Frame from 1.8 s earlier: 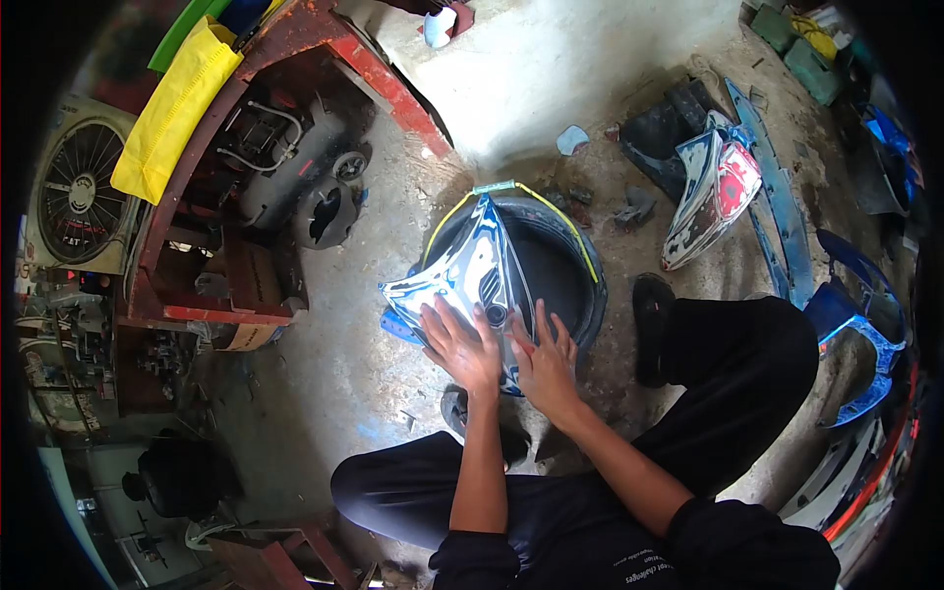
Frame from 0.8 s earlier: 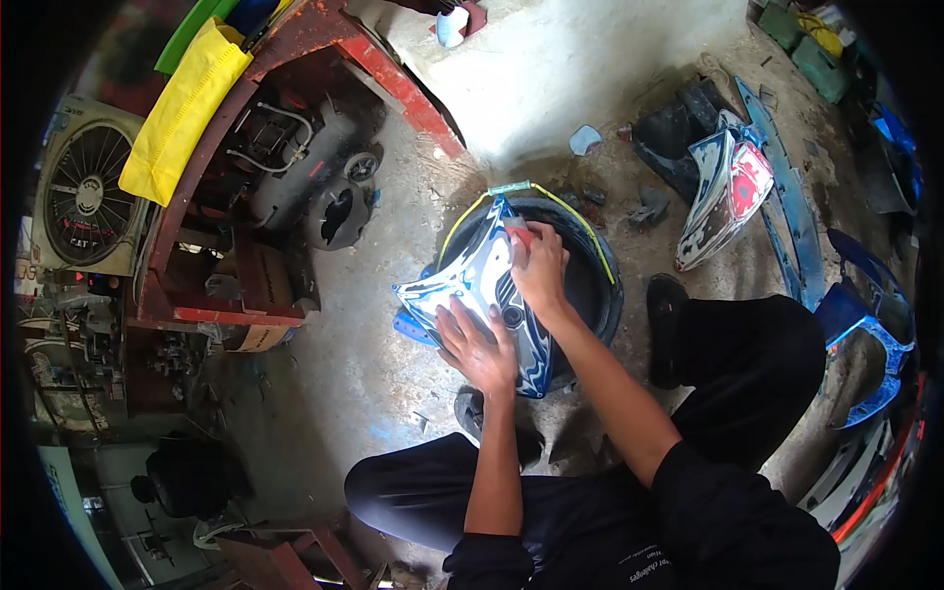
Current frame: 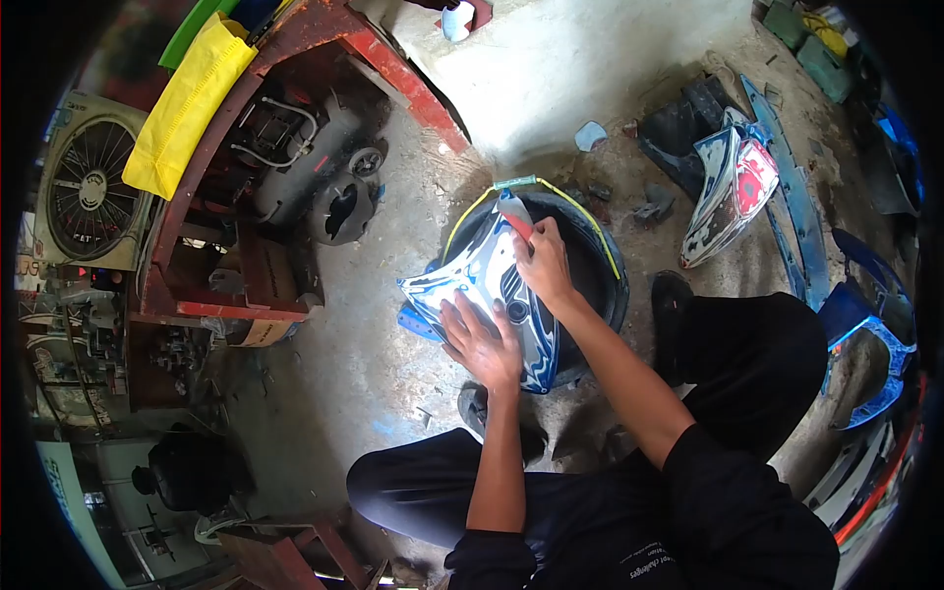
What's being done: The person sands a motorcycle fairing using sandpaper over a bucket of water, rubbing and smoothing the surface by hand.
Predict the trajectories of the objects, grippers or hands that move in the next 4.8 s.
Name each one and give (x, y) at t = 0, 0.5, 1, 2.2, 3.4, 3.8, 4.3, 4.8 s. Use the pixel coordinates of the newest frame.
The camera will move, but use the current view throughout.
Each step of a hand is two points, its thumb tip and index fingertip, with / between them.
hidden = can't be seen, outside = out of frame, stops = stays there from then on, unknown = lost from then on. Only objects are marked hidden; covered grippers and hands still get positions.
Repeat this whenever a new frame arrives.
folded gray and red sandpaper: (516, 217) (517, 242) (515, 226) (508, 222) (516, 255) (519, 247) (511, 214) (518, 240)
left hand: (498, 306)/(455, 294) (497, 304)/(454, 292) (498, 306)/(455, 294) (533, 232)/(507, 211) (531, 273)/(520, 249) (531, 262)/(520, 240) (526, 236)/(515, 215) (533, 250)/(518, 229)
right hand: (511, 238)/(522, 236) (522, 241)/(519, 232) (518, 242)/(522, 232) (522, 291)/(530, 244) (539, 245)/(522, 253) stops

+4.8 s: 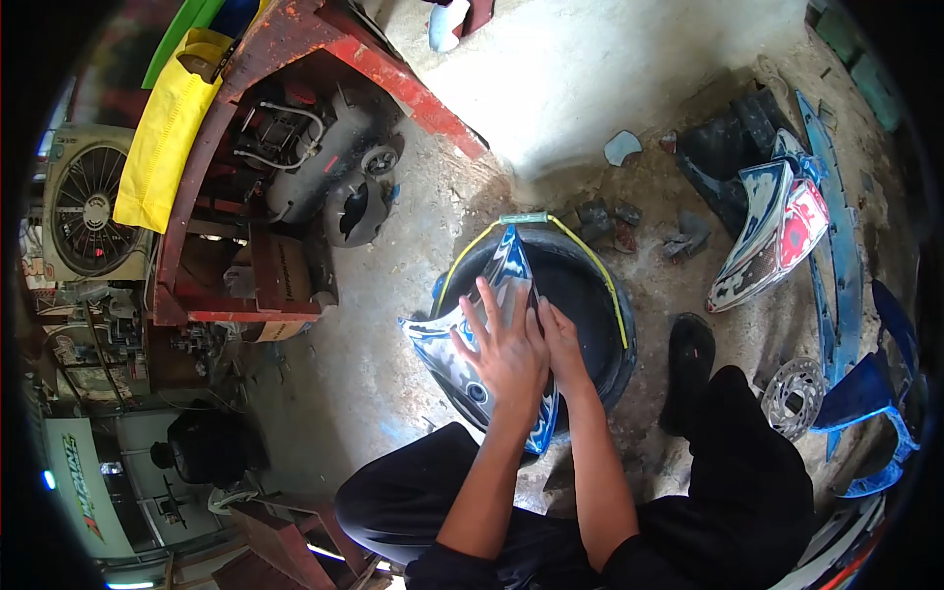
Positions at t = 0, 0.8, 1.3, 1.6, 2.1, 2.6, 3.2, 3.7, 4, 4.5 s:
folded gray and red sandpaper: (518, 294) (509, 258) (516, 287) (513, 263) (516, 285) (515, 262) (529, 279) (522, 267) (524, 292) (517, 259)
left hand: (533, 308)/(519, 280) (522, 282)/(512, 256) (531, 303)/(519, 275) (526, 289)/(515, 260) (529, 299)/(520, 272) (525, 282)/(517, 255) (540, 297)/(531, 267) (533, 286)/(523, 259) (537, 308)/(527, 280) (528, 279)/(520, 253)

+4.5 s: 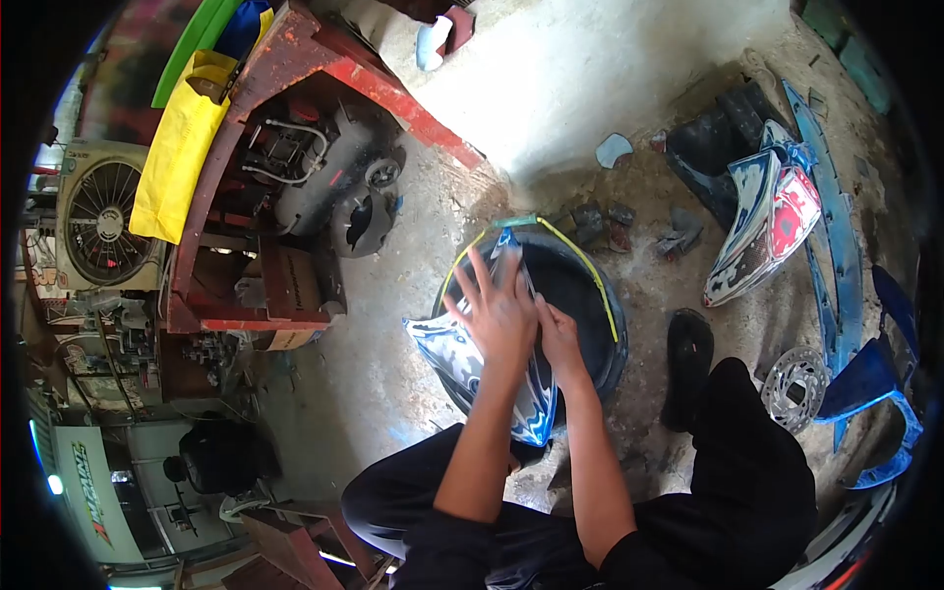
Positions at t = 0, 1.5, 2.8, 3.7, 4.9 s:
folded gray and red sandpaper: (509, 260) (519, 297) (512, 294) (513, 285) (506, 250)
left hand: (520, 278)/(512, 254) (530, 309)/(521, 283) (522, 307)/(514, 282) (524, 302)/(515, 276) (518, 269)/(509, 246)

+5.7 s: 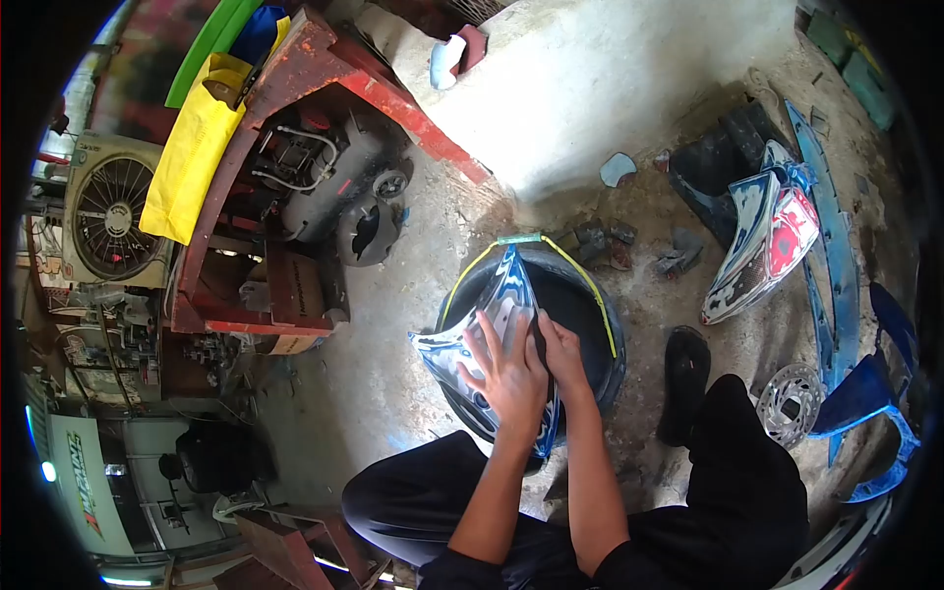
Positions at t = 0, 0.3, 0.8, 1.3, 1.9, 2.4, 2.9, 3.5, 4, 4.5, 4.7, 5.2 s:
folded gray and red sandpaper: (521, 322) (513, 275) (509, 271) (504, 263) (508, 306) (513, 303) (518, 285) (516, 303) (517, 286) (516, 273) (516, 281) (514, 261)
left hand: (529, 336)/(519, 311) (523, 300)/(515, 275) (521, 294)/(513, 268) (517, 292)/(508, 266) (519, 326)/(512, 300) (525, 323)/(516, 298) (530, 308)/(522, 284) (529, 319)/(520, 294) (528, 302)/(519, 277) (527, 289)/(516, 269) (530, 292)/(519, 274) (524, 278)/(515, 261)

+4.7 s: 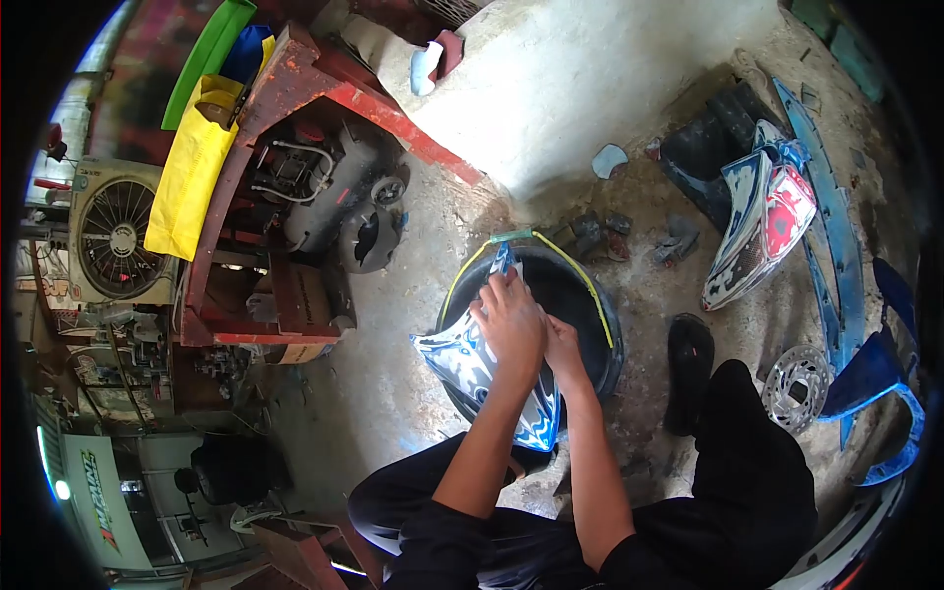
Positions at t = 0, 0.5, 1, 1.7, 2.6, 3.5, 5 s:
folded gray and red sandpaper: (509, 277) (506, 257) (512, 262) (521, 275) (516, 267) (511, 265) (513, 288)
left hand: (524, 287)/(512, 270) (517, 274)/(507, 257) (505, 285)/(513, 265) (514, 295)/(519, 267) (511, 295)/(520, 267) (507, 297)/(521, 272) (514, 321)/(512, 287)

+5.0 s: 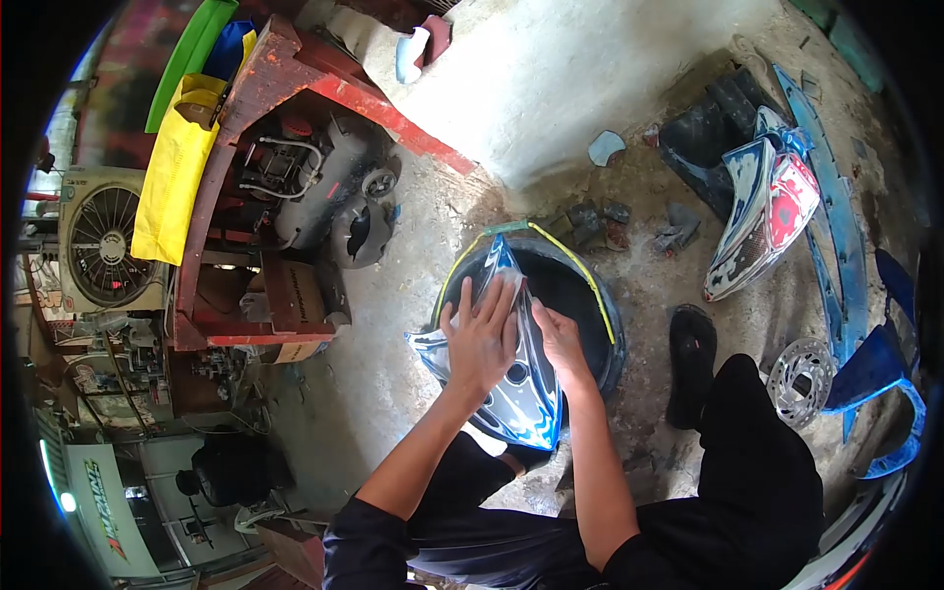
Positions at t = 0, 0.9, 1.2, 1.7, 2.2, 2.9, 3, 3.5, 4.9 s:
folded gray and red sandpaper: (509, 283) (520, 295) (510, 287) (511, 300) (506, 304) (494, 319) (494, 318) (466, 330) (506, 341)
left hand: (511, 317)/(508, 281) (528, 319)/(511, 286) (522, 316)/(504, 284) (521, 325)/(508, 293) (518, 323)/(503, 293) (511, 344)/(495, 313) (513, 347)/(495, 317) (496, 357)/(468, 329) (524, 362)/(503, 332)

